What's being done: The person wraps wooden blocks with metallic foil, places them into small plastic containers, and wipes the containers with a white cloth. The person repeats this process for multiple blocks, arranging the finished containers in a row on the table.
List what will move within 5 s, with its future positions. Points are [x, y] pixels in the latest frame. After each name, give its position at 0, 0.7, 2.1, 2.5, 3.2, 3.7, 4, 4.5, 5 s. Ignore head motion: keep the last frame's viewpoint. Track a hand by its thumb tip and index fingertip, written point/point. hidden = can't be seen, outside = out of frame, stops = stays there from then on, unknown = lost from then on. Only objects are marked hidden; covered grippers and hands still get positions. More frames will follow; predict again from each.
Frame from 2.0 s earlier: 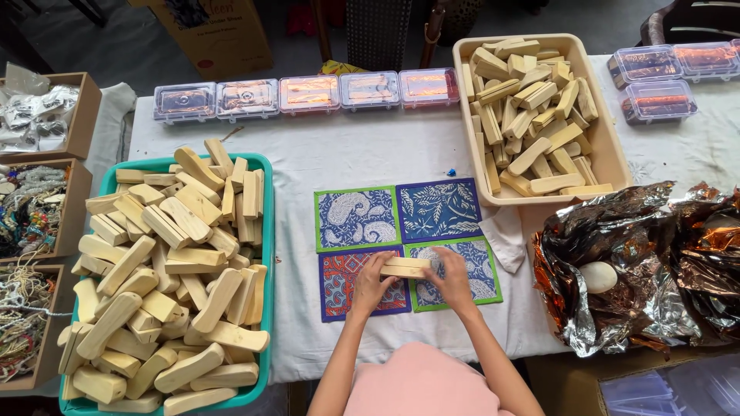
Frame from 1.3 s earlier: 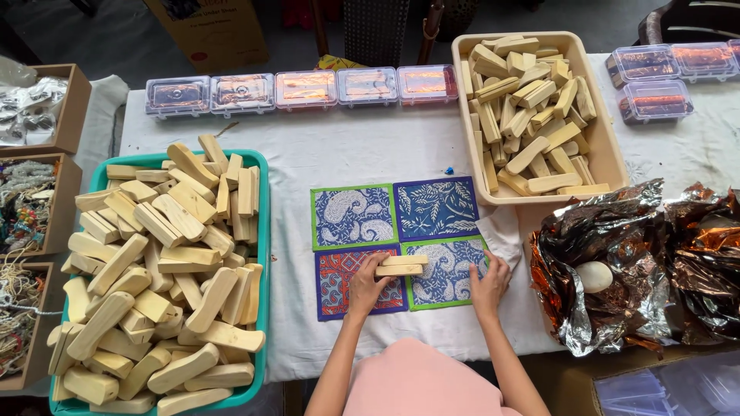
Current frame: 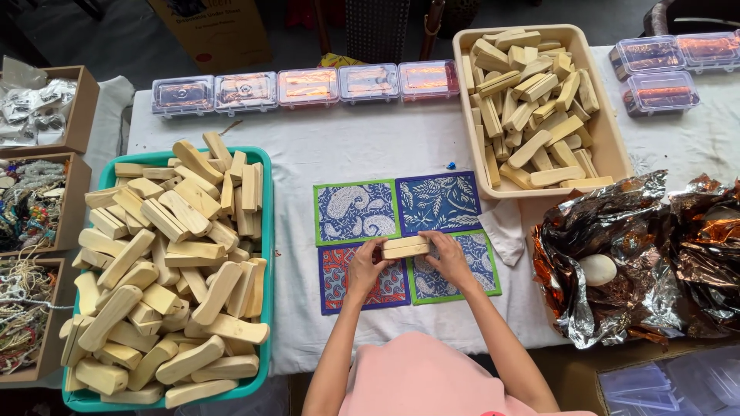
silver and copper foil sheet: hidden hidden hidden hidden [606, 234] [608, 235] [609, 231] [625, 226] [653, 184]
left hand: [393, 263]/[385, 239] [390, 262]/[384, 237] [390, 265]/[368, 230] [386, 299]/[382, 282] [379, 300]/[379, 292] [377, 298]/[377, 291] stops
right hand: [424, 260]/[421, 233] [424, 259]/[422, 233] [428, 262]/[433, 223] [470, 292]/[469, 265] [584, 241]/[601, 248] [594, 248]/[604, 248] [610, 240]/[621, 253] [663, 229]/[674, 249] [715, 211]/outside

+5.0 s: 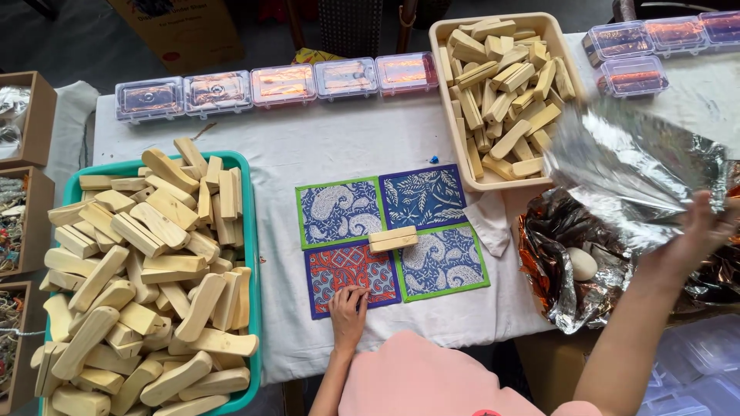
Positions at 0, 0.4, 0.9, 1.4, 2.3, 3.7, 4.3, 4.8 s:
stack of wooden blocks: [392, 238] [392, 238] [392, 238] [392, 238] hidden [398, 250] [406, 248] [405, 252]
silver and copper foil sheet: [634, 171] [406, 222] [379, 250] [371, 217] [365, 221] [353, 215] [392, 215] [391, 217]
left hand: [367, 296]/[366, 290] [369, 281]/[375, 274] [359, 276]/[362, 260] [407, 286]/[403, 259] [359, 274]/[357, 255] [366, 267]/[362, 255] [385, 275]/[397, 256] [395, 271]/[380, 239]
right hand: [693, 195]/[729, 199] [451, 264]/[451, 260] [407, 305]/[411, 297] [425, 261]/[420, 255] [405, 260]/[405, 223] [407, 263]/[407, 238] [418, 262]/[417, 235] [418, 265]/[410, 239]

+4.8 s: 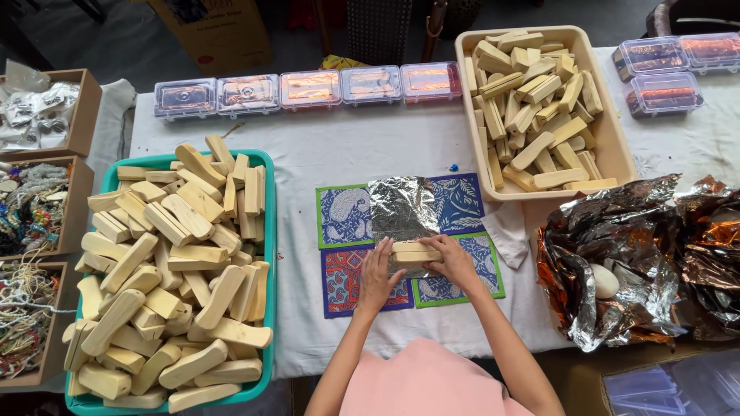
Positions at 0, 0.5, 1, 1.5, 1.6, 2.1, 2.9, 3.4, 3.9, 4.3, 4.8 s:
silver and copper foil sheet: [404, 217] [404, 217] [404, 217] [404, 217] [404, 217] [403, 216] [399, 228] stops
left hand: [405, 271]/[391, 239] [399, 268]/[388, 232] [399, 267]/[393, 237] [406, 279]/[405, 272] [406, 277]/[404, 270] [397, 266]/[398, 242] [395, 262]/[395, 252] [394, 252]/[388, 250] [391, 254]/[387, 254] [387, 247]/[382, 244] [407, 270]/[400, 253]
right hand: [428, 267]/[421, 239] [427, 265]/[426, 239] [426, 265]/[425, 240] [425, 263]/[423, 236] [421, 263]/[427, 228] [426, 263]/[423, 235] [425, 257]/[422, 245] [423, 250]/[423, 244] [421, 248]/[422, 245] stops

